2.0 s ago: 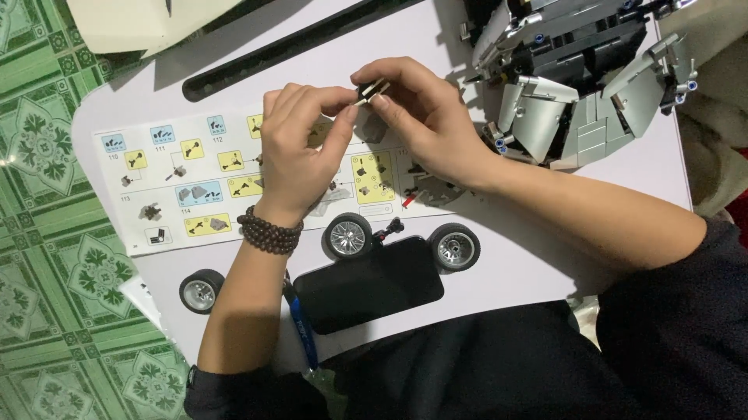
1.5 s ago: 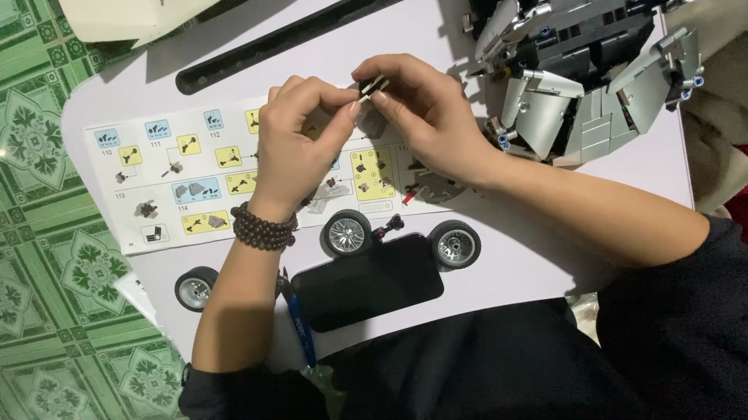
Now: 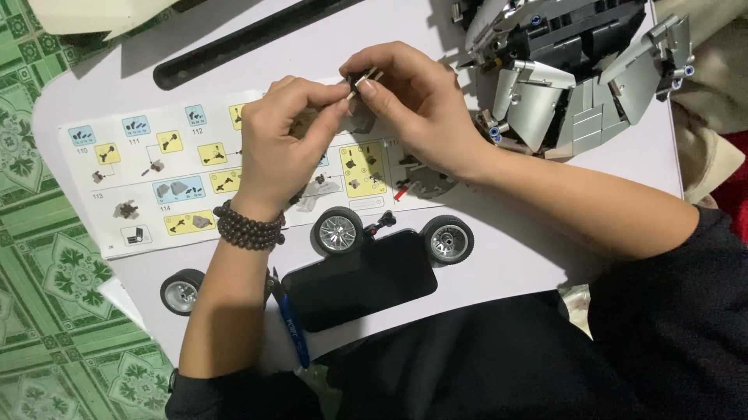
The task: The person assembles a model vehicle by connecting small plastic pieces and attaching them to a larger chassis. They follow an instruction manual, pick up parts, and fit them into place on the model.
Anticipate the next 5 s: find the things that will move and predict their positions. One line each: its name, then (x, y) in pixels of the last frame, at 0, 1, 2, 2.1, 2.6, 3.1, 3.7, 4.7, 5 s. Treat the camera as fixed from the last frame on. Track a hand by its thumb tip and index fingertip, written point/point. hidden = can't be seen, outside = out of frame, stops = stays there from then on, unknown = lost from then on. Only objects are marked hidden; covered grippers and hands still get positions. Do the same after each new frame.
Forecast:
small black connector assembly with white bars: (362, 79) (358, 82) (357, 79) (357, 79) (354, 88) (355, 86) (351, 89) (354, 98) (357, 99)
left hand: (344, 108)/(346, 96) (340, 103)/(342, 94) (341, 95)/(343, 83) (341, 95)/(342, 85) (334, 94)/(338, 82) (336, 98)/(340, 85) (341, 101)/(344, 92) (347, 108)/(341, 98) (347, 110)/(343, 101)
right hand: (363, 92)/(347, 70) (356, 93)/(341, 71) (368, 92)/(348, 64) (367, 91)/(346, 68) (356, 102)/(349, 78) (360, 99)/(351, 78) (359, 105)/(354, 90) (356, 116)/(351, 90) (358, 115)/(354, 92)

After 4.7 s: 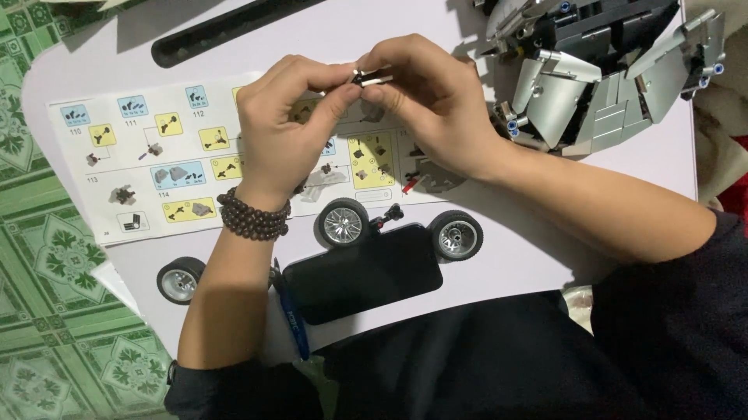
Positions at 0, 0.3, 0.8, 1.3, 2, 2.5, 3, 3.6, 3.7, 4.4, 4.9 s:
left hand: (358, 88)/(353, 77) (358, 91)/(355, 81) (353, 88)/(358, 71) (351, 87)/(356, 71) (353, 85)/(360, 74) (357, 90)/(367, 77) (357, 89)/(367, 77) (359, 99)/(365, 96) (358, 98)/(364, 103) (356, 97)/(356, 103) (352, 87)/(350, 100)
right hand: (368, 97)/(364, 68) (371, 96)/(367, 71) (371, 93)/(371, 65) (372, 95)/(363, 57) (385, 79)/(364, 57) (384, 82)/(366, 64) (381, 84)/(367, 64) (380, 86)/(369, 70) (380, 88)/(369, 69) (389, 77)/(367, 63) (370, 106)/(362, 74)

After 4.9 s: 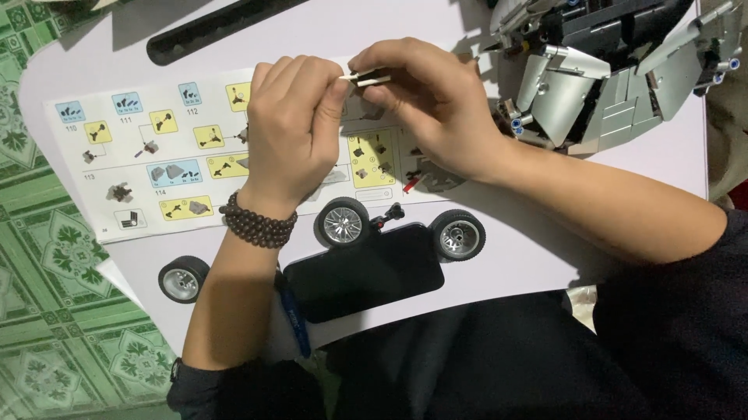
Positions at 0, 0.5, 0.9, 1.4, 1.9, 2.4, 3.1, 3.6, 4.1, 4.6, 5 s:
small black connector assembly with white bars: (367, 78) (369, 84) (371, 84) (370, 82) (369, 78) (368, 80) (360, 90) (350, 73) (341, 76) (347, 83) (348, 93)
left hand: (346, 77)/(345, 91) (346, 88)/(345, 106) (349, 91)/(349, 103) (347, 85)/(351, 85) (348, 84)/(354, 87) (348, 85)/(350, 88) (342, 83)/(349, 84) (361, 98)/(345, 52) (346, 90)/(346, 61) (359, 98)/(352, 71) (355, 105)/(353, 78)
right hand: (367, 96)/(357, 63) (378, 89)/(359, 72) (378, 96)/(361, 74) (387, 95)/(358, 68) (375, 94)/(365, 63) (374, 93)/(364, 65) (359, 104)/(362, 78) (378, 83)/(360, 47) (379, 71)/(359, 62) (373, 82)/(356, 71) (372, 92)/(361, 83)

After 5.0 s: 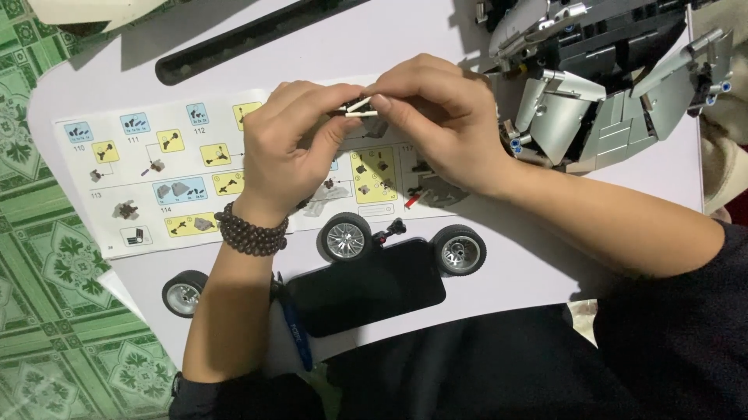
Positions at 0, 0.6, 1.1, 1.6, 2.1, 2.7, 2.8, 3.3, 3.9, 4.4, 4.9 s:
small black connector assembly with white bars: (355, 107) (356, 103) (366, 107) (366, 104) (360, 100) (364, 94) (365, 94) (363, 98) stops
left hand: (362, 118)/(361, 93) (360, 113)/(360, 87) (372, 121)/(361, 98) (372, 118)/(358, 97) (368, 115)/(347, 89) (361, 113)/(349, 83) (354, 108)/(344, 84) (354, 111)/(346, 93) (359, 109)/(356, 84) (350, 108)/(362, 97) (360, 116)/(345, 90)
right hand: (379, 107)/(369, 98) (378, 118)/(369, 97) (394, 97)/(378, 92) (398, 92)/(375, 93) (395, 110)/(373, 77) (386, 110)/(375, 78) (387, 112)/(376, 80) (387, 118)/(382, 96) (382, 116)/(371, 84) (390, 107)/(376, 87) (379, 121)/(368, 87)

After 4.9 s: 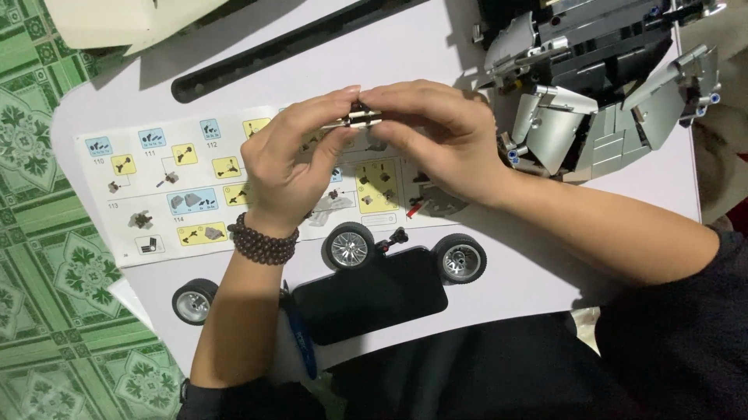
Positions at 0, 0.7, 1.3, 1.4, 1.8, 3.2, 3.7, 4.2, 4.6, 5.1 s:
small black connector assembly with white bars: (361, 117) (363, 111) (364, 105) (365, 103) (360, 106) (374, 124) (370, 138) (367, 145) (367, 143) (384, 100)
left hand: (361, 130)/(347, 106) (357, 127)/(354, 115) (360, 120)/(354, 108) (361, 119)/(355, 100) (363, 110)/(356, 90) (360, 127)/(365, 111) (357, 131)/(366, 129) (356, 131)/(366, 135) (353, 129)/(368, 131) (350, 115)/(363, 116)
right hand: (379, 134)/(368, 103) (378, 128)/(371, 89) (383, 123)/(374, 93) (383, 120)/(372, 86) (380, 111)/(370, 82) (371, 134)/(360, 107) (372, 140)/(361, 120) (368, 144)/(362, 134) (366, 144)/(360, 128) (380, 120)/(374, 76)

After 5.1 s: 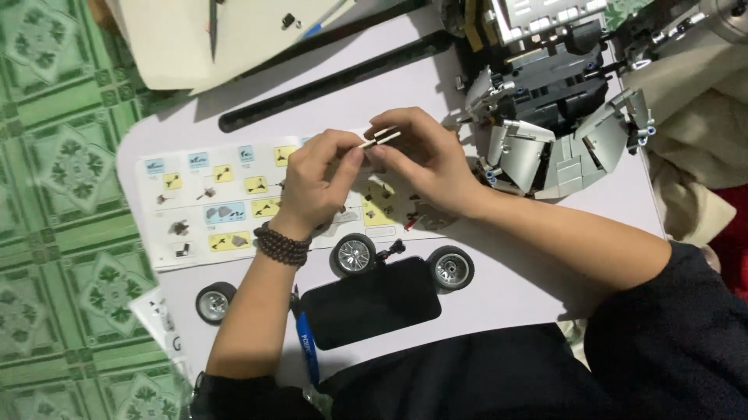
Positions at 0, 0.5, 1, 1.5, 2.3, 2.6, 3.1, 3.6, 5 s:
small black connector assembly with white bars: (382, 136) (367, 117) (378, 159) (380, 158) (377, 157) stops
left hand: (358, 147)/(367, 149) (341, 130)/(352, 133) (359, 146)/(365, 153) (361, 146)/(363, 157) (368, 147)/(359, 156) (366, 142)/(356, 158) stops
right hand: (379, 150)/(374, 120) (444, 112)/(393, 86) (403, 191)/(394, 198) (495, 251)/(486, 241) (464, 244)/(461, 242) (458, 237)/(456, 230) (468, 217)/(463, 216) (461, 206)/(459, 205) (411, 222)/(391, 200)

